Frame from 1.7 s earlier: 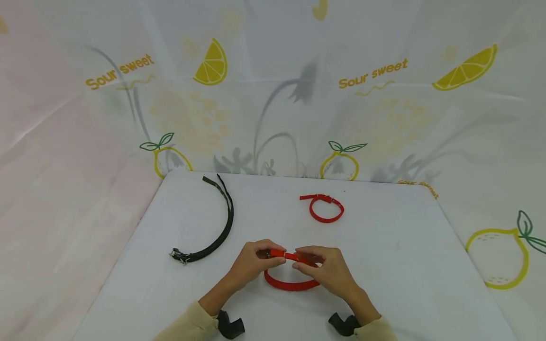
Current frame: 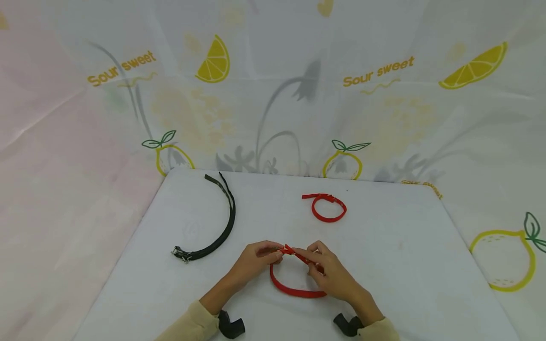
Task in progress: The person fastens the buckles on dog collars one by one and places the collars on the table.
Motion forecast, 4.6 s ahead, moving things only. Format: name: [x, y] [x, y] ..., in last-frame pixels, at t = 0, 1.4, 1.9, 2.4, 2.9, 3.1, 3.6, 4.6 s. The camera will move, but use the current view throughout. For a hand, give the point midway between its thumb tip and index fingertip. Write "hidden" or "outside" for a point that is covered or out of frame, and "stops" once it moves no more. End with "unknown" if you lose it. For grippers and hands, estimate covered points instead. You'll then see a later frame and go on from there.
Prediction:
larger red dog collar: [298, 293] [291, 303] [290, 300] [287, 298] [288, 304] [286, 300] stops

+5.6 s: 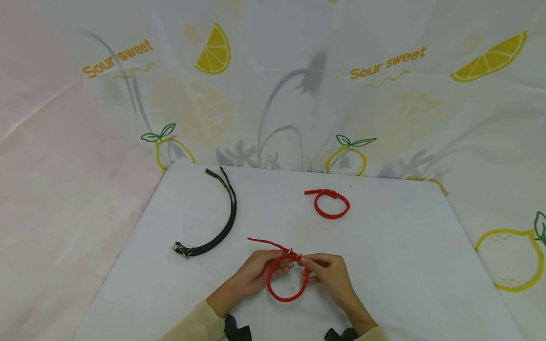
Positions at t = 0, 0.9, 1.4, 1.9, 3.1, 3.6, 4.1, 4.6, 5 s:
larger red dog collar: [286, 300] [287, 301] [287, 301] [286, 300] [293, 289] [293, 290] [290, 295] [293, 298] [287, 295]
right hand: [298, 260] [299, 261] [299, 260] [298, 261] [311, 259] [312, 266] [306, 259] [289, 248] [288, 245]

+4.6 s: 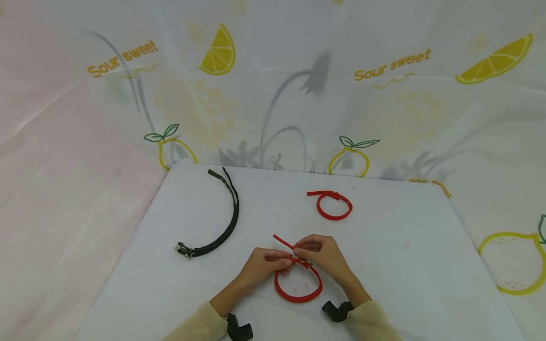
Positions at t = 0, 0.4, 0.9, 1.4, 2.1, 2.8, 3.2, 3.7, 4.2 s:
larger red dog collar: [296, 299] [290, 296] [287, 285] [287, 283] [289, 291] [285, 288] [290, 286] [294, 288] [298, 290]
left hand: [285, 260] [285, 254] [285, 245] [287, 247] [289, 252] [279, 245] [276, 244] [274, 252] [268, 257]
right hand: [292, 249] [291, 246] [302, 243] [301, 251] [300, 256] [300, 255] [304, 259] [310, 258] [314, 257]

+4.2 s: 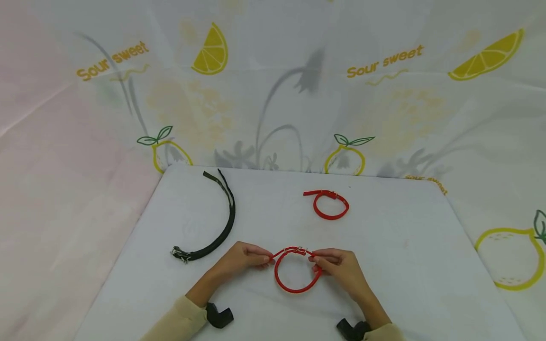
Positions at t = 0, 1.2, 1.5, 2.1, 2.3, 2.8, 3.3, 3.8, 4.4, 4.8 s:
larger red dog collar: [295, 291] [295, 304] [300, 303] [308, 294] [323, 271] [368, 235] [371, 231] stops
left hand: [265, 259] [267, 270] [268, 271] [265, 269] stops
right hand: [311, 258] [308, 264] [313, 264] [321, 259] [339, 244] [384, 221] [388, 216] [391, 211] [370, 200] [365, 204]

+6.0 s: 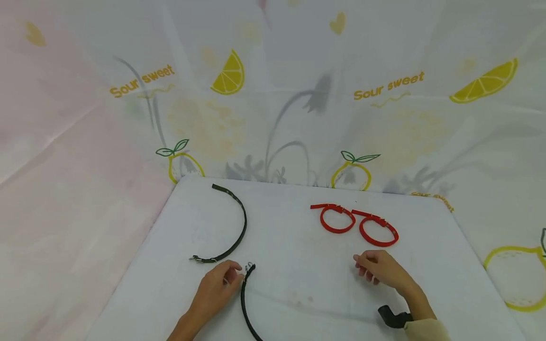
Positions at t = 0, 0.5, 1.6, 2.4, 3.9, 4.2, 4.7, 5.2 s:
black dog collar: [251, 329] [255, 332] [298, 328] [306, 296] [311, 300] [307, 299] stops
left hand: [238, 275] [246, 272] [249, 253] [244, 247] [278, 254] [289, 263] [295, 270] [291, 267]

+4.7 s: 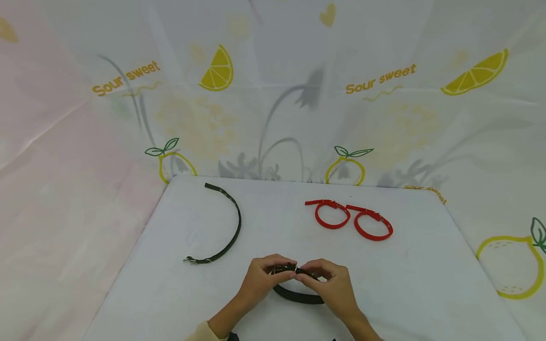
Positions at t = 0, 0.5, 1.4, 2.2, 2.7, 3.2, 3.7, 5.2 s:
black dog collar: [301, 298] [300, 297] [304, 300] [299, 305] [296, 305] [291, 306] [288, 305] [284, 310]
left hand: [290, 269] [286, 266] [284, 265] [283, 267] [278, 264] [287, 271] [281, 265] [282, 266]
right hand: [296, 274] [304, 275] [303, 273] [303, 268] [311, 280] [300, 279] [307, 283] [302, 277]

